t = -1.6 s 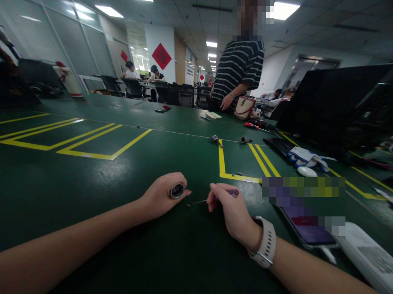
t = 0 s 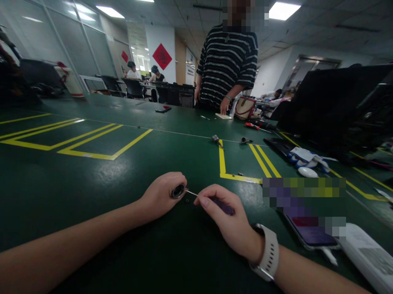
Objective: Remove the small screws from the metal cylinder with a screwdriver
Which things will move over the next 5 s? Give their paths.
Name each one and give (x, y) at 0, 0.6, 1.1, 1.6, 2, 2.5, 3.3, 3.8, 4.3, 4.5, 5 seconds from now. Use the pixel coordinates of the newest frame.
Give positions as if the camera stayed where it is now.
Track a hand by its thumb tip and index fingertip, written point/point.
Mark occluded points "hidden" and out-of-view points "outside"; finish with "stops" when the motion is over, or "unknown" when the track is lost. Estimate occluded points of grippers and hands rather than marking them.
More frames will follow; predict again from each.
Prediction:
purple-handled screwdriver: (211, 202) (210, 195) (209, 197) (209, 196) (211, 194) (210, 195) (215, 196) (215, 195) (207, 209) (205, 210) (210, 194)
right hand: (200, 200)/(195, 204) (202, 191)/(198, 196) (200, 194)/(197, 197) (200, 194)/(197, 196) (205, 190)/(203, 197) (203, 192)/(200, 197) (208, 191)/(207, 199) (208, 189)/(207, 197) (197, 210)/(194, 217) (193, 209)/(188, 214) (203, 191)/(199, 196)

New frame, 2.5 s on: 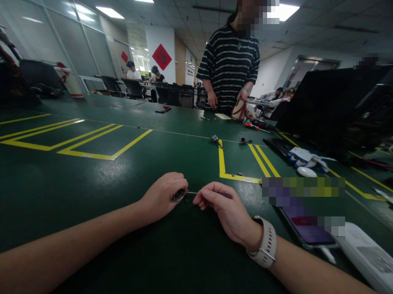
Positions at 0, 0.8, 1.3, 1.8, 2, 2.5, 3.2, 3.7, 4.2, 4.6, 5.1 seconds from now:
purple-handled screwdriver: (210, 194) (215, 196) (215, 194) (207, 209) (204, 209) (210, 194) (211, 194) (211, 196) (214, 195) (220, 191) (218, 189)
left hand: (183, 191)/(182, 198) (186, 190)/(182, 195) (189, 194)/(184, 196) (186, 188)/(181, 192) (183, 190)/(182, 195) (185, 189)/(181, 194) (185, 190)/(182, 197) (182, 191)/(182, 197) (182, 190)/(182, 195) (186, 191)/(182, 192) (189, 193)/(189, 192)
right hand: (203, 191)/(200, 196) (208, 191)/(207, 198) (208, 189)/(207, 197) (197, 209)/(194, 217) (193, 209)/(188, 214) (203, 190)/(199, 196) (204, 190)/(202, 197) (204, 192)/(202, 200) (210, 191)/(209, 199) (214, 185)/(213, 193) (211, 185)/(209, 190)

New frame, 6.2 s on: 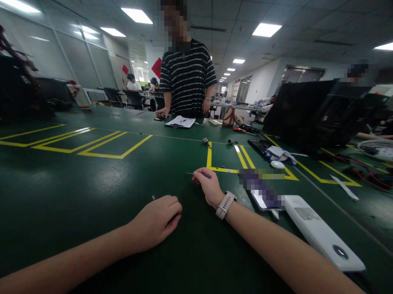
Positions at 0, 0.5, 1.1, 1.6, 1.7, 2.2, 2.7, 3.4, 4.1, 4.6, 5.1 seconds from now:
metal cylinder with shaft: hidden hidden (185, 234) (176, 225) (177, 221) (183, 201) (186, 200) (184, 204) (185, 205) (186, 206) (184, 195)
purple-handled screwdriver: (199, 175) (212, 191) (227, 201) (224, 206) (224, 207) (220, 199) (215, 218) (204, 249) (203, 252) (202, 253) (222, 212)
left hand: (177, 216)/(179, 220) (208, 236)/(212, 237) (187, 245)/(197, 235) (179, 231)/(189, 226) (182, 226)/(190, 225) (189, 194)/(192, 190) (189, 198)/(193, 190) (190, 206)/(191, 195) (189, 206)/(192, 196) (190, 206)/(193, 197) (191, 202)/(190, 189)
right hand: (193, 173)/(194, 177) (208, 187)/(205, 189) (215, 186)/(222, 205) (210, 194)/(218, 213) (208, 196)/(215, 216) (215, 189)/(215, 200) (205, 215)/(197, 217) (197, 241)/(190, 246) (195, 244)/(191, 248) (195, 241)/(193, 244) (208, 203)/(211, 223)

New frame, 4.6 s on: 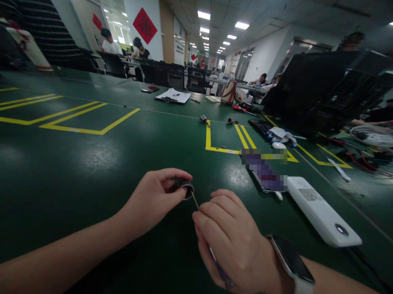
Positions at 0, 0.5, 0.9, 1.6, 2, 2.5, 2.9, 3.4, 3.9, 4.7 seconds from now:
metal cylinder with shaft: (186, 190) (184, 178) (185, 174) (187, 176) (188, 178) (192, 182) (195, 187) (190, 191) (186, 191) (187, 185)
purple-handled screwdriver: (211, 247) (234, 199) (225, 201) (225, 195) (226, 195) (230, 191) (234, 217) (220, 244) (231, 226) (225, 203)
left hand: (192, 191)/(194, 179) (192, 186)/(190, 170) (193, 184)/(190, 168) (191, 185)/(193, 168) (193, 187)/(194, 169) (195, 186)/(195, 173) (196, 194)/(198, 178) (194, 191)/(190, 183) (189, 188)/(187, 183) (190, 184)/(191, 176)
right hand: (201, 234)/(198, 236) (216, 188)/(220, 211) (206, 191)/(215, 214) (211, 182)/(217, 199) (211, 183)/(217, 201) (221, 173)/(223, 193) (212, 205)/(210, 217) (194, 228)/(199, 236) (207, 208)/(208, 227) (206, 190)/(213, 214)

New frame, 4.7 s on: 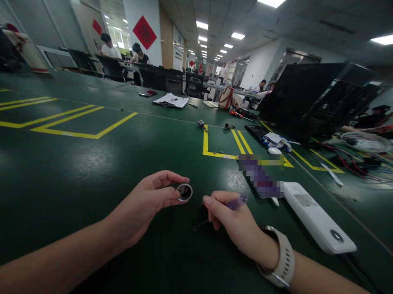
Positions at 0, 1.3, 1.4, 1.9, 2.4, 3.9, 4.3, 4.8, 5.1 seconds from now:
metal cylinder with shaft: (184, 193) (187, 202) (186, 203) (185, 202) (185, 202) (218, 118) (222, 131) (208, 128) (208, 128)
purple-handled screwdriver: (222, 212) (221, 235) (221, 238) (219, 246) (217, 250) (234, 132) (234, 135) (214, 147) (209, 142)
left hand: (187, 192)/(188, 183) (191, 197)/(195, 189) (190, 198)/(194, 190) (191, 198)/(195, 189) (190, 198)/(193, 189) (191, 196)/(193, 182) (190, 205)/(199, 192) (191, 210)/(200, 203) (188, 212)/(198, 203)
right hand: (203, 198)/(210, 223) (202, 223)/(198, 230) (201, 226)/(198, 233) (199, 228)/(194, 239) (195, 228)/(193, 238) (227, 131)/(230, 126) (231, 131)/(233, 128) (210, 143)/(213, 141) unknown

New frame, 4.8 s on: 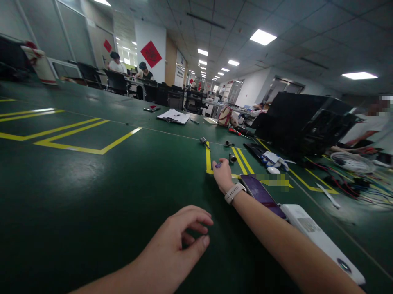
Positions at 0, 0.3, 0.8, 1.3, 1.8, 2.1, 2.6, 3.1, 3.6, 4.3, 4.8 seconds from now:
purple-handled screwdriver: (218, 165) (213, 159) (205, 151) (206, 196) (215, 250) (247, 209) (235, 215) (238, 222) (248, 257) (234, 287) (234, 289)
metal cylinder with shaft: (203, 140) (203, 140) (198, 145) (182, 189) (172, 224) (177, 197) (178, 183) (186, 189) (195, 207) (196, 219) (197, 221)
left hand: (207, 238)/(215, 230) (204, 240)/(213, 229) (196, 219)/(204, 214) (179, 210)/(184, 182) (170, 235)/(180, 229) (190, 199)/(184, 202) (179, 183)/(187, 176) (188, 195)/(192, 180) (202, 212)/(202, 194) (204, 223)/(207, 210) (206, 224)/(210, 209)

